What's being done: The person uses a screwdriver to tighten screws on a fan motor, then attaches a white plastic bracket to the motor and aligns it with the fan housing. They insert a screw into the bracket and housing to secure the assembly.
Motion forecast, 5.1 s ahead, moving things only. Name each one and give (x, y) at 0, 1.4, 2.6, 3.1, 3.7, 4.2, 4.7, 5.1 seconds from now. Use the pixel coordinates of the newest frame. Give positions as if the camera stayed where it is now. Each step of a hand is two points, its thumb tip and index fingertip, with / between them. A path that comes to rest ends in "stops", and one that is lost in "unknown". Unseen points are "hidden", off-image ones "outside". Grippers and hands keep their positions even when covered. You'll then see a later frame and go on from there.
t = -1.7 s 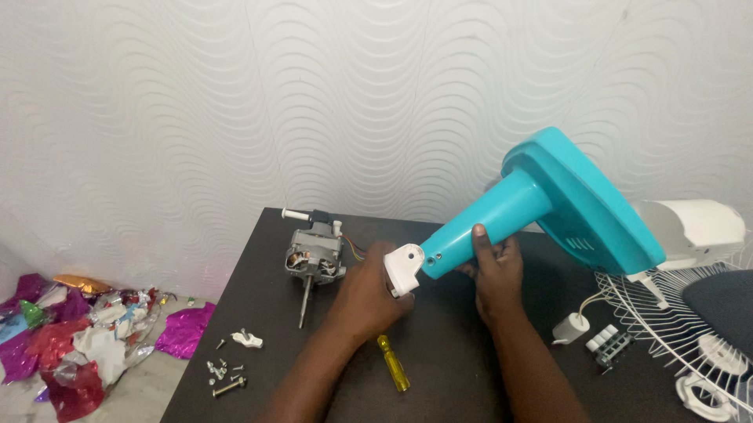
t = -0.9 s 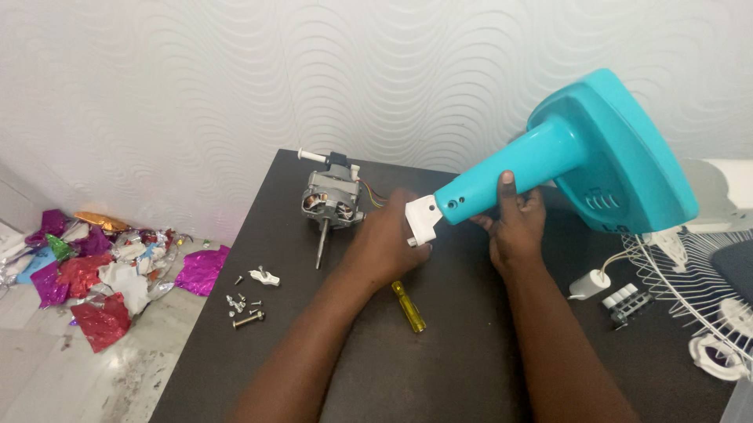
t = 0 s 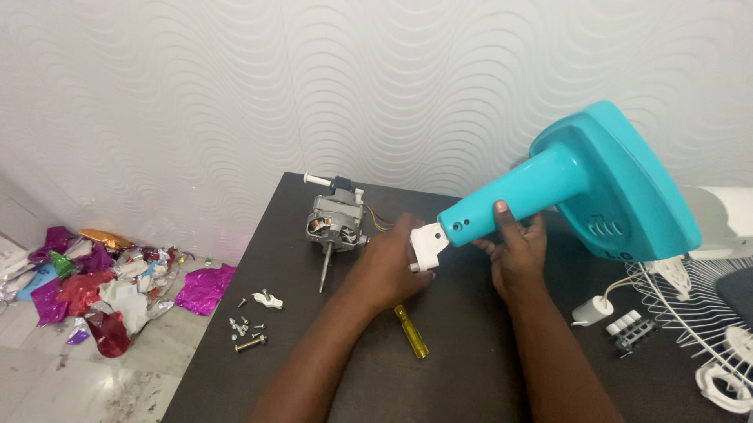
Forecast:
turquoise fan stand housing: (574, 179) (567, 180) (568, 180) (562, 179) stops
left hand: (429, 278)/(419, 227) (446, 269)/(433, 218) (443, 269)/(431, 217) (440, 263)/(422, 221) (393, 294)/(382, 263) (328, 329)/(328, 309) (305, 329)/(296, 309) (277, 332)/(264, 324)
right hand: (498, 204)/(514, 194) (476, 210)/(508, 192) (450, 227)/(476, 204) (447, 227)/(474, 203) (442, 230)/(476, 201) stops

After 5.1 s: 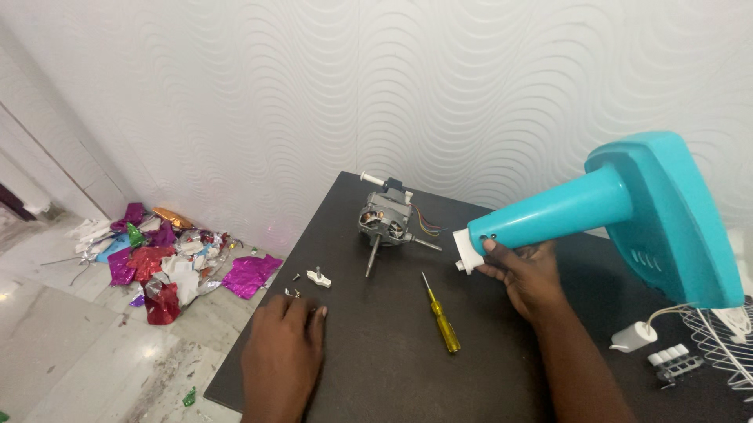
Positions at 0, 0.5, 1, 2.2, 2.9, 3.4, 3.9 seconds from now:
turquoise fan stand housing: (619, 200) (619, 201) (620, 201) (628, 208) (624, 207) (610, 209) (605, 213)
white plastic bracket: (466, 250) (465, 251) (466, 251) (475, 257) (478, 264) (477, 270) (478, 274)
left hand: (322, 313)/(311, 304) (365, 329)/(359, 316) (438, 307)/(432, 303) (470, 238)/(472, 225) (477, 247)/(481, 231) stops
right hand: (487, 242)/(527, 222) (488, 242)/(525, 219) (487, 241)/(519, 221) (492, 239)/(524, 222) (495, 235)/(522, 226) (504, 231)/(518, 229) (499, 235)/(528, 241)

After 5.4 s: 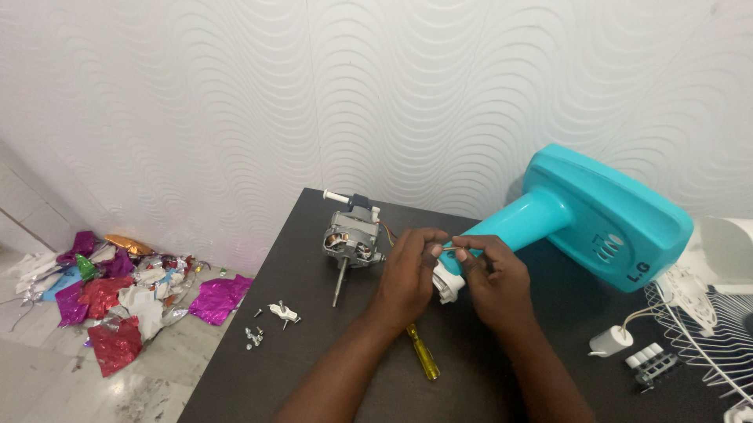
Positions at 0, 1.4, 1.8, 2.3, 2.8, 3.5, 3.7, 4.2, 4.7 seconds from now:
left hand: (436, 245)/(441, 235) (460, 271)/(447, 243) (453, 264)/(446, 247) (441, 247)/(437, 242) (441, 254)/(439, 244) (470, 285)/(435, 235) (468, 301)/(434, 238) (463, 292)/(436, 259) (460, 296)/(440, 258)

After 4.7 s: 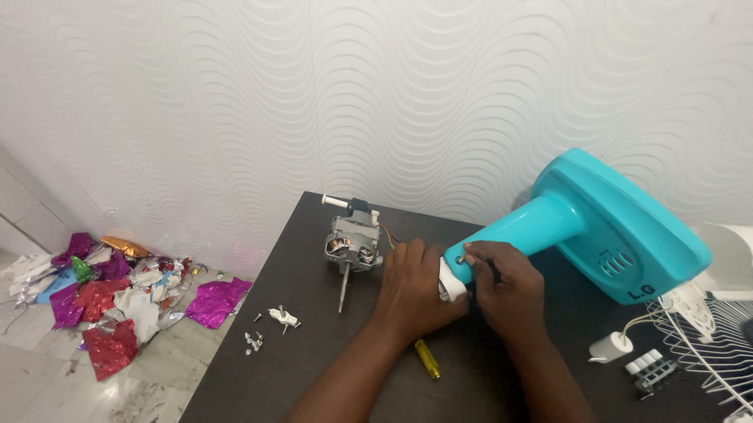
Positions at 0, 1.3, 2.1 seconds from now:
turquoise fan stand housing: (574, 221) (569, 209) (594, 214)
left hand: (461, 297)/(442, 260) (457, 293)/(446, 250) (442, 269)/(444, 235)
right hand: (471, 255)/(472, 246) (470, 250)/(479, 243) (471, 258)/(502, 241)

